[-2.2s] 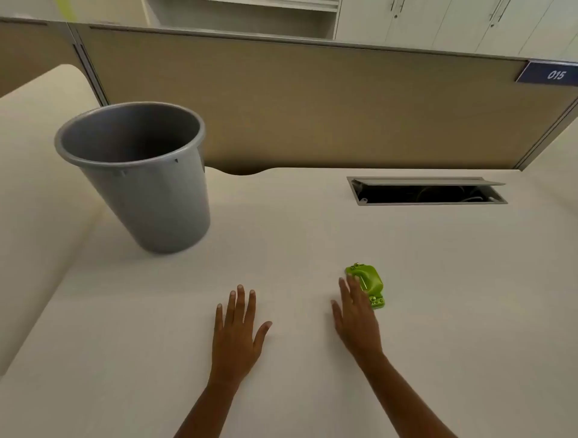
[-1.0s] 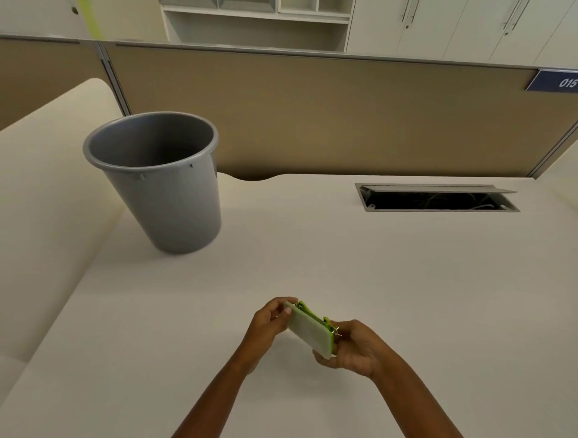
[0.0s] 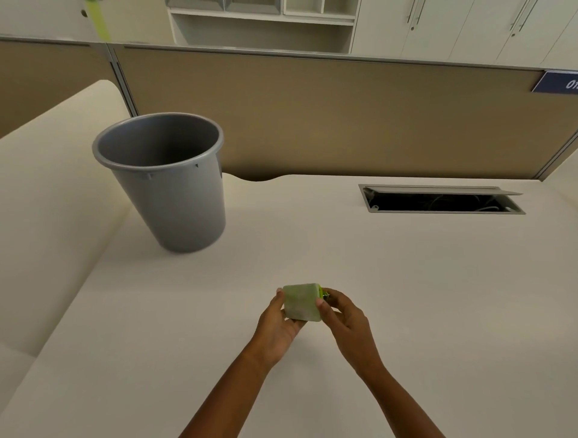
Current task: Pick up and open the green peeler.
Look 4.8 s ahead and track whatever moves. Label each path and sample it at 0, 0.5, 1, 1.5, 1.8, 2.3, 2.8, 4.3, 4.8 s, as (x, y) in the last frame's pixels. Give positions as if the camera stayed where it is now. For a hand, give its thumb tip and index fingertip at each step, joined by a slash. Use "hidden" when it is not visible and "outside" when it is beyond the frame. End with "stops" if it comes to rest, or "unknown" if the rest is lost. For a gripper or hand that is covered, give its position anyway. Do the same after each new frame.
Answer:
green peeler (hole-punch-like body): (312, 299) (296, 306) (301, 318) (300, 319) (300, 319) (282, 302) (289, 302) (309, 298) (308, 296)
left hand: (283, 289)/(302, 289) (287, 288)/(305, 285) (294, 295)/(314, 302) (290, 295)/(307, 295) (292, 295)/(311, 300) (266, 286)/(284, 277) (271, 287)/(293, 278) (291, 317)/(303, 306) (290, 318)/(301, 306)
right hand: (318, 299)/(314, 289) (293, 328)/(289, 298) (319, 286)/(311, 295) (317, 289)/(315, 298) (317, 292)/(316, 300) (310, 314)/(297, 312) (309, 323)/(297, 318) (321, 282)/(317, 295) (319, 280)/(318, 296)

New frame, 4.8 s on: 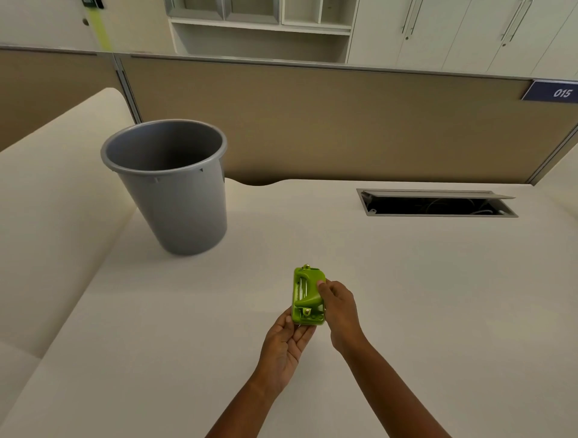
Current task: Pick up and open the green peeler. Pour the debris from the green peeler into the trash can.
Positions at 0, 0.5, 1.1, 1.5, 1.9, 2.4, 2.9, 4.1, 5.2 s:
green peeler (hole-punch-like body): (309, 295) (302, 307) (301, 312) (299, 310) (298, 310) (295, 308) (320, 294) (351, 295) (357, 310)
left hand: (291, 317)/(302, 305) (281, 283)/(299, 284) (282, 289)/(295, 289) (280, 286)/(297, 287) (277, 286)/(308, 288) (273, 288)/(299, 289) (281, 283)/(313, 287) (270, 287)/(302, 291) (267, 280)/(298, 279)
right hand: (320, 280)/(319, 295) (311, 291)/(306, 302) (308, 293)/(300, 298) (306, 294)/(297, 297) (306, 291)/(302, 298) (310, 291)/(303, 304) (330, 294)/(315, 297) (367, 286)/(362, 296) (374, 291)/(378, 287)

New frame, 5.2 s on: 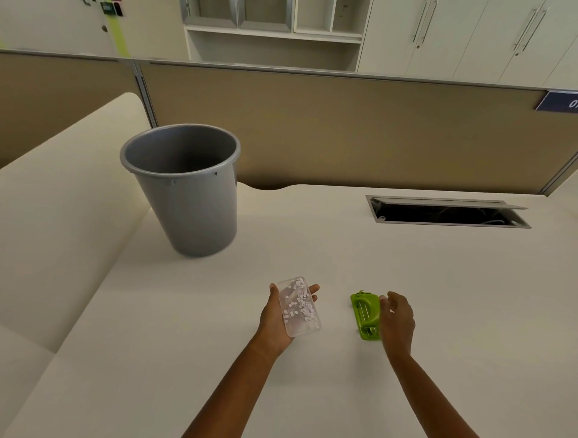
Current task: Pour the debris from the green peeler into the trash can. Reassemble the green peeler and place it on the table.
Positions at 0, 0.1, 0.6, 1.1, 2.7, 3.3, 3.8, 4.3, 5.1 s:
clear plastic debris tray: (299, 307) (298, 305) (298, 303) (297, 297) (175, 160) (177, 148) (178, 138) (232, 165) (288, 304)
left hand: (276, 284)/(306, 284) (276, 282)/(307, 282) (272, 281)/(295, 277) (273, 277)/(279, 267) (195, 169)/(128, 148) (196, 173)/(124, 150) (196, 172)/(126, 152) (193, 171)/(126, 154) (263, 284)/(298, 285)
right hand: (383, 299)/(387, 294) (370, 298)/(364, 296) (314, 302)/(296, 303) (306, 292)/(281, 290) (162, 147)/(171, 154) unknown

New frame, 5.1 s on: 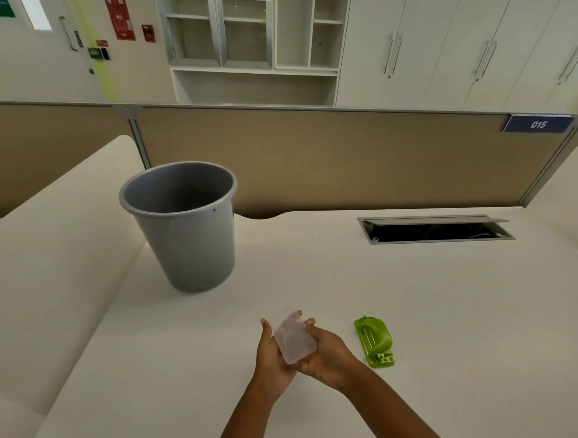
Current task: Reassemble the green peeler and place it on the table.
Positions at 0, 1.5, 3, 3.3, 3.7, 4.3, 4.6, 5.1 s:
green peeler (hole-punch-like body): (375, 341) (314, 358) (319, 371) (317, 372) (317, 369) (304, 352) (303, 352) (315, 349)
clear plastic debris tray: (294, 338) (302, 377) hidden hidden hidden hidden hidden hidden
left hand: (267, 318)/(303, 316) (289, 338)/(323, 340) (296, 340)/(319, 343) (302, 339)/(319, 350) (299, 336)/(314, 346) (281, 330)/(293, 334) (279, 328)/(292, 333) (304, 353)/(318, 348)
right hand: (301, 321)/(284, 320) (329, 360)/(323, 347) (329, 339)/(320, 336) (328, 342)/(319, 339) (328, 337)/(320, 336) (328, 371)/(320, 370) (328, 355)/(321, 351) (322, 350)/(317, 348)

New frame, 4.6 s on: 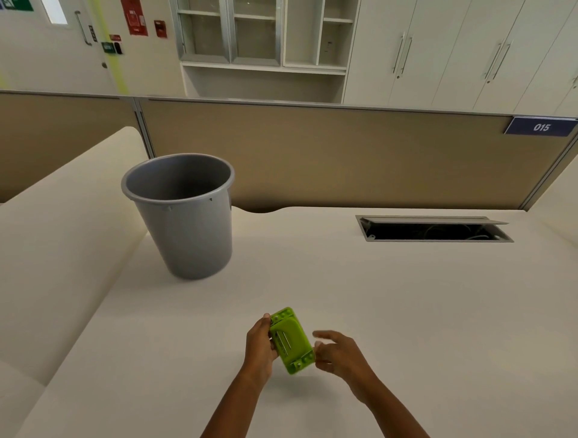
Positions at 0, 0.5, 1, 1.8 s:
green peeler (hole-punch-like body): (292, 340) (304, 337) (307, 339) (357, 325)
left hand: (269, 316)/(281, 320) (291, 340)/(305, 335) (295, 354)/(308, 355) (278, 347)/(277, 360)
right hand: (314, 342)/(308, 338) (308, 337)/(304, 335) (310, 334)/(306, 336) (362, 319)/(361, 321)

